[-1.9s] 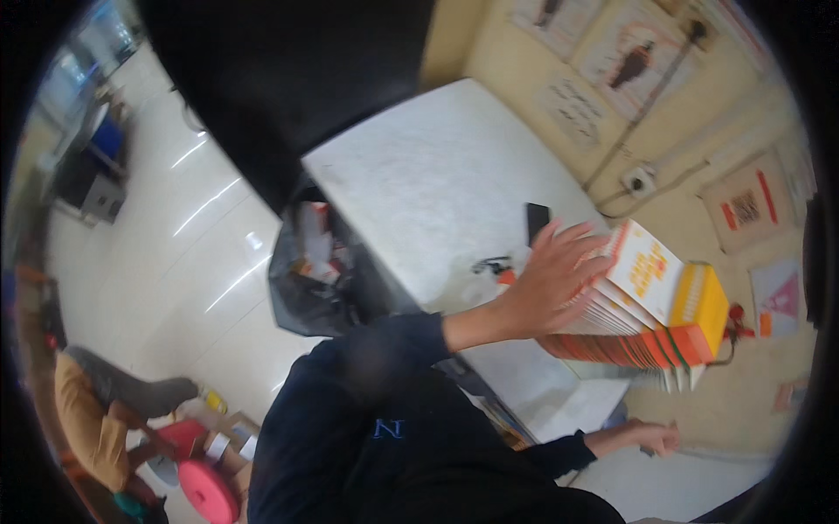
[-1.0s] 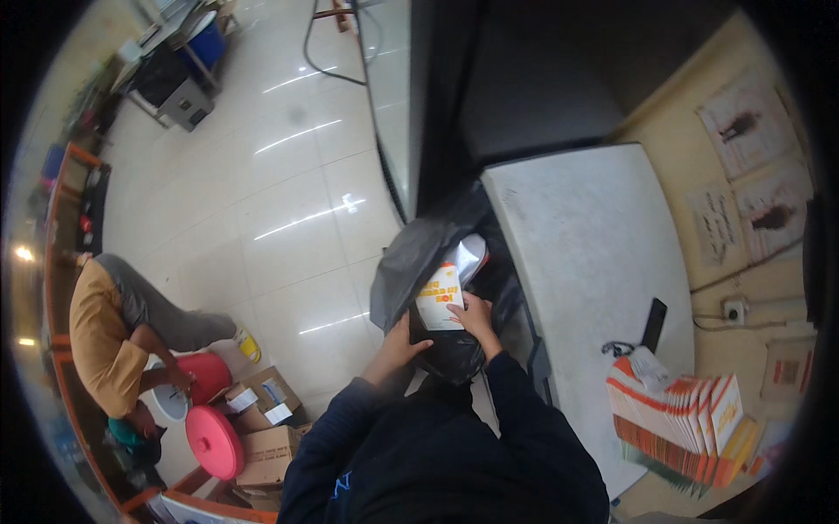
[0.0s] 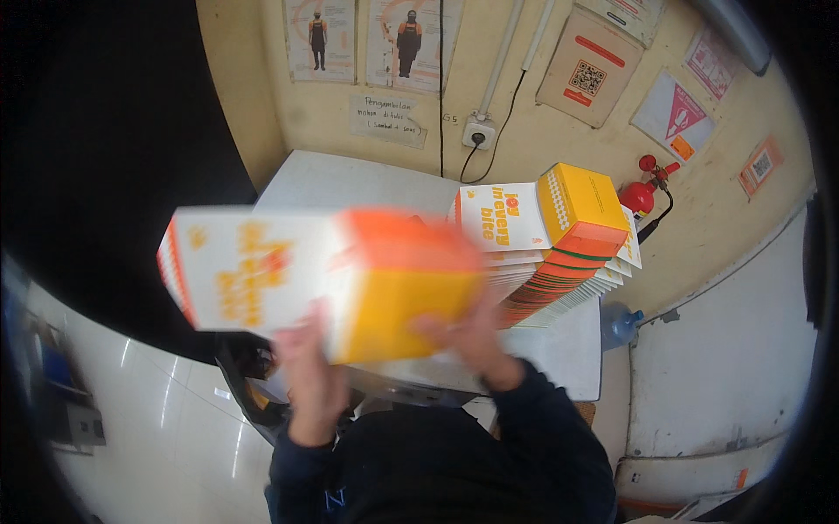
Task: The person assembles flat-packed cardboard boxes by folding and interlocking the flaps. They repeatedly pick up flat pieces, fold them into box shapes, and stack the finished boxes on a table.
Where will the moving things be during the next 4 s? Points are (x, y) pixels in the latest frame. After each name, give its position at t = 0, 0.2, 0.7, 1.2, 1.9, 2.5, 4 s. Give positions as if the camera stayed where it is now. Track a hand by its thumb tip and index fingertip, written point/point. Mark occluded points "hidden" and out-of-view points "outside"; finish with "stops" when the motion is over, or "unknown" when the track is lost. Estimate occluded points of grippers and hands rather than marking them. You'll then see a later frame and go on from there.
black plastic bag: (252, 386) (252, 386) (252, 386) (244, 403) (266, 389) stops
printed cardboard food box: (334, 282) (570, 162) (562, 208) (534, 214) stops
printed cardboard food box: hidden (272, 387) (272, 387) (273, 383) (279, 372) (667, 180) (587, 220)
left hand: (322, 317)/(311, 289) (559, 231)/(544, 200) (442, 286)/(389, 253) (279, 446)/(270, 437) (254, 408)/(276, 385) (665, 163)/(634, 94) (567, 186)/(553, 193)
right hand: (417, 320)/(454, 231) (646, 145)/(634, 134) (603, 175)/(611, 151) (280, 398)/(278, 386) (359, 431)/(334, 398) (697, 201)/(688, 173) (656, 204)/(634, 202)

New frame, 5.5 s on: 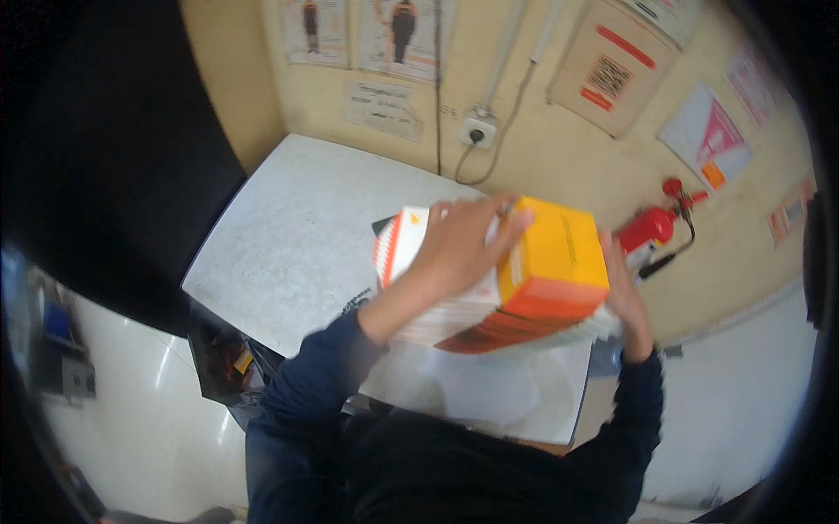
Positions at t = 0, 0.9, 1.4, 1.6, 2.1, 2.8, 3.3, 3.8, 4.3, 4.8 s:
stack of nested cardboard boxes: (496, 314) (516, 320) (505, 299) (483, 301) stops
black plastic bag: (225, 367) (225, 367) (225, 367) (225, 367) (233, 383) (243, 381) (228, 395) (201, 414) (130, 476) (131, 352)
printed cardboard food box: (553, 259) (567, 294) (562, 268) (561, 256) stops
left hand: (518, 224)/(510, 208) (498, 269)/(488, 238) (463, 250)/(445, 213) (304, 298)/(289, 273) (264, 435)/(265, 440) (256, 423)/(243, 421) (248, 415)/(227, 410) (208, 443)/(209, 441) (185, 518)/(182, 511) (154, 463)/(156, 451)
right hand: (583, 248)/(573, 231) (567, 281)/(568, 264) (599, 273)/(606, 244) (683, 287)/(690, 258) (260, 382)/(250, 375) (284, 445)/(275, 420) (227, 481)/(238, 473) (193, 512)/(209, 501) unknown

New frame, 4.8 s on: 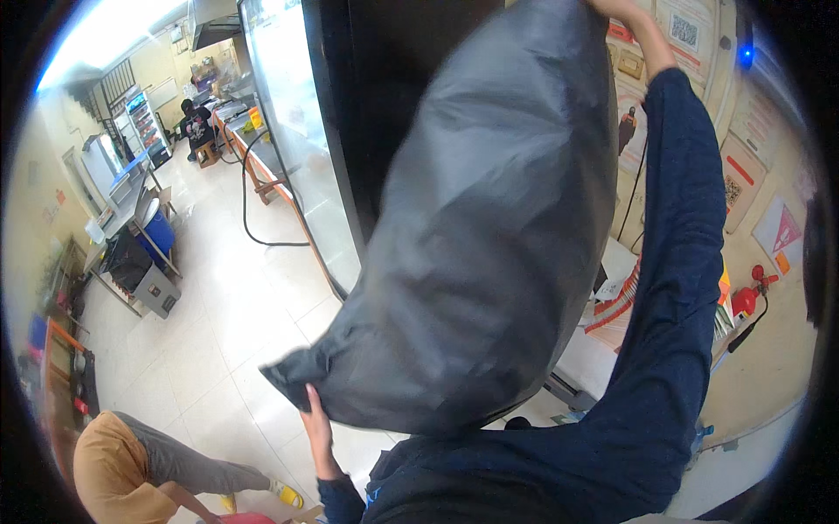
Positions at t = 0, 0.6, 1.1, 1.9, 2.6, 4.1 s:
black plastic bag: (478, 249) (530, 260) (562, 103) (584, 95) (582, 83) (733, 189)
left hand: (307, 388)/(304, 380) (482, 116)/(483, 147) outside outside outside (475, 226)/(462, 218)
right hand: outside (499, 383)/(515, 369) (714, 35)/(698, 33) (686, 47)/(697, 49) unknown

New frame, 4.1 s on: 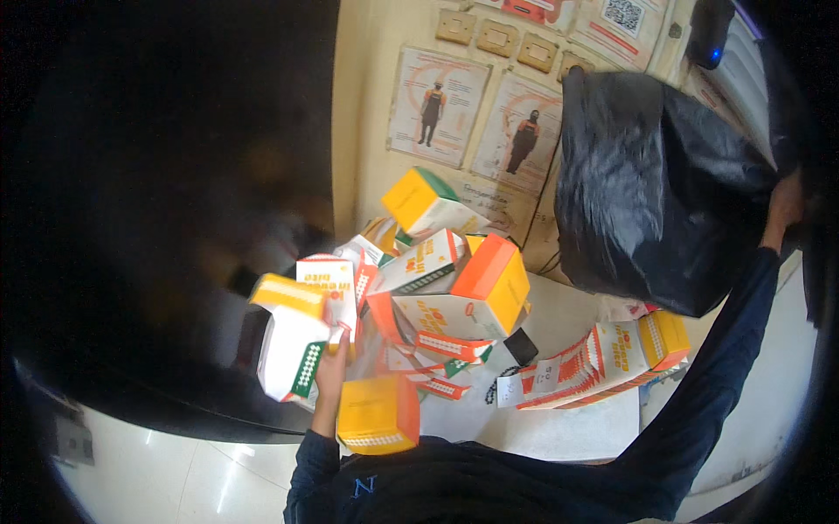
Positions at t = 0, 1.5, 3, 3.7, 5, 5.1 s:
black plastic bag: (662, 190) (708, 334) stops
printed cardboard food box: (378, 413) (458, 424) (714, 359) (648, 338) (644, 348) (644, 348)
printed cardboard food box: hidden hidden (558, 347) (558, 347) (524, 363) (541, 368)
left hand: (348, 341)/(327, 329) (337, 414)/(322, 400) (706, 353)/(698, 321) (644, 327)/(633, 302) (455, 427)/(469, 402) (478, 437)/(476, 406)
right hand: (789, 179)/(796, 169) (496, 415)/(500, 397) (740, 325)/(724, 303) (681, 314)/(665, 314) (504, 382)/(483, 365) (510, 391)/(494, 371)

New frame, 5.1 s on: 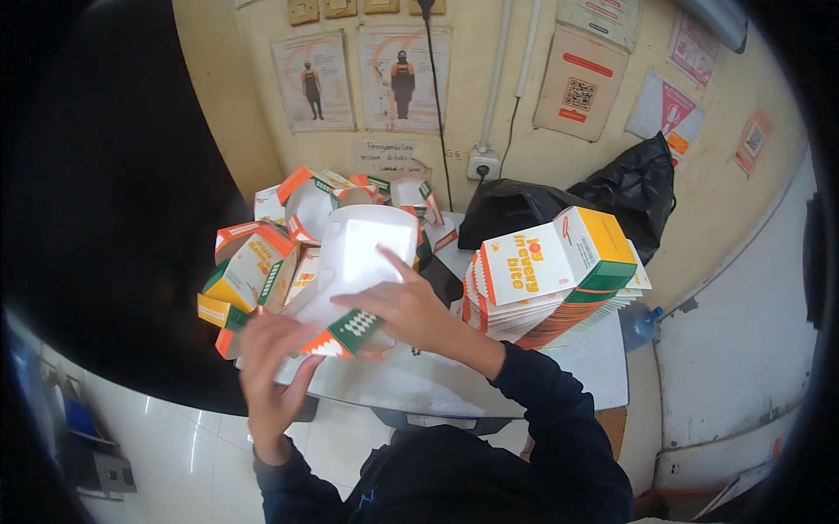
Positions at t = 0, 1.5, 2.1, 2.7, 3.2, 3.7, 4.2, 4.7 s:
printed cardboard food box: (357, 275) (550, 260) (588, 220) hidden hidden hidden hidden hidden
printed cardboard food box: hidden (362, 234) (572, 269) (564, 184) (555, 241) (550, 254) (518, 261) (518, 261)
printed cardboard food box: hidden hidden hidden (374, 298) (374, 298) (374, 298) (384, 298) (500, 352)
left hand: (319, 361)/(291, 318) (404, 258)/(381, 226) (477, 282)/(484, 207) (593, 219)/(571, 184) (548, 284)/(524, 259) (473, 304)/(444, 274) (379, 305)/(372, 270) (380, 387)/(398, 307)
right hand: (376, 318)/(346, 294) (576, 252)/(578, 221) (658, 253)/(628, 192) (681, 242)/(662, 193) (613, 210)/(612, 218) (595, 217)/(592, 209) (633, 244)/(632, 232) (505, 377)/(521, 335)

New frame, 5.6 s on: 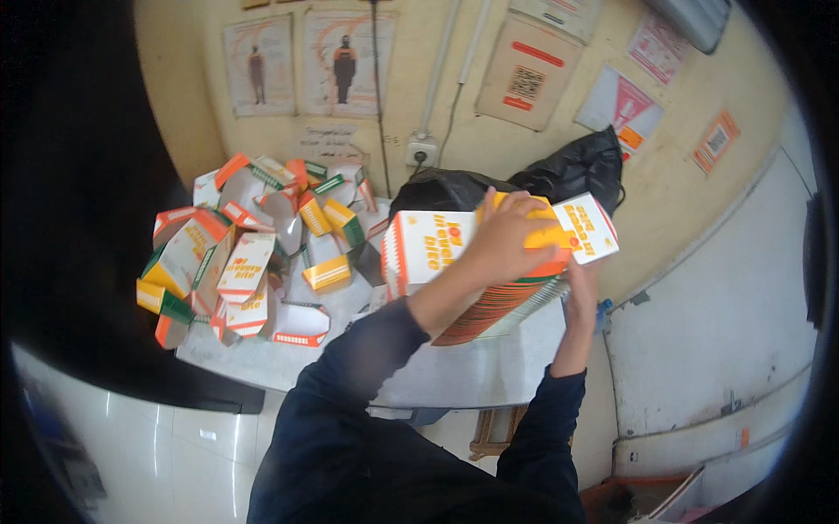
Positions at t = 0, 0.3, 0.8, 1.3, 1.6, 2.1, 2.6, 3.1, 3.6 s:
printed cardboard food box: (551, 233) (532, 233) (528, 235) (522, 235) (532, 229) (532, 229) hidden hidden hidden
printed cardboard food box: (300, 324) (300, 324) (300, 324) (300, 324) (300, 339) (350, 345) (493, 219) (493, 228) (498, 240)
left hand: (548, 249)/(549, 210) (544, 260)/(546, 230) (557, 261)/(553, 228) (327, 345)/(329, 318) (297, 353)/(295, 340) (364, 383)/(354, 341) (496, 245)/(475, 211) (423, 265)/(400, 231) (492, 236)/(480, 211)
right hand: (575, 242)/(598, 234) (575, 202)/(579, 188) (552, 214)/(543, 213) (533, 236)/(534, 212) (407, 372)/(400, 362) (412, 394)/(442, 318) (542, 195)/(560, 210) (519, 196)/(514, 197) (513, 209)/(515, 201)

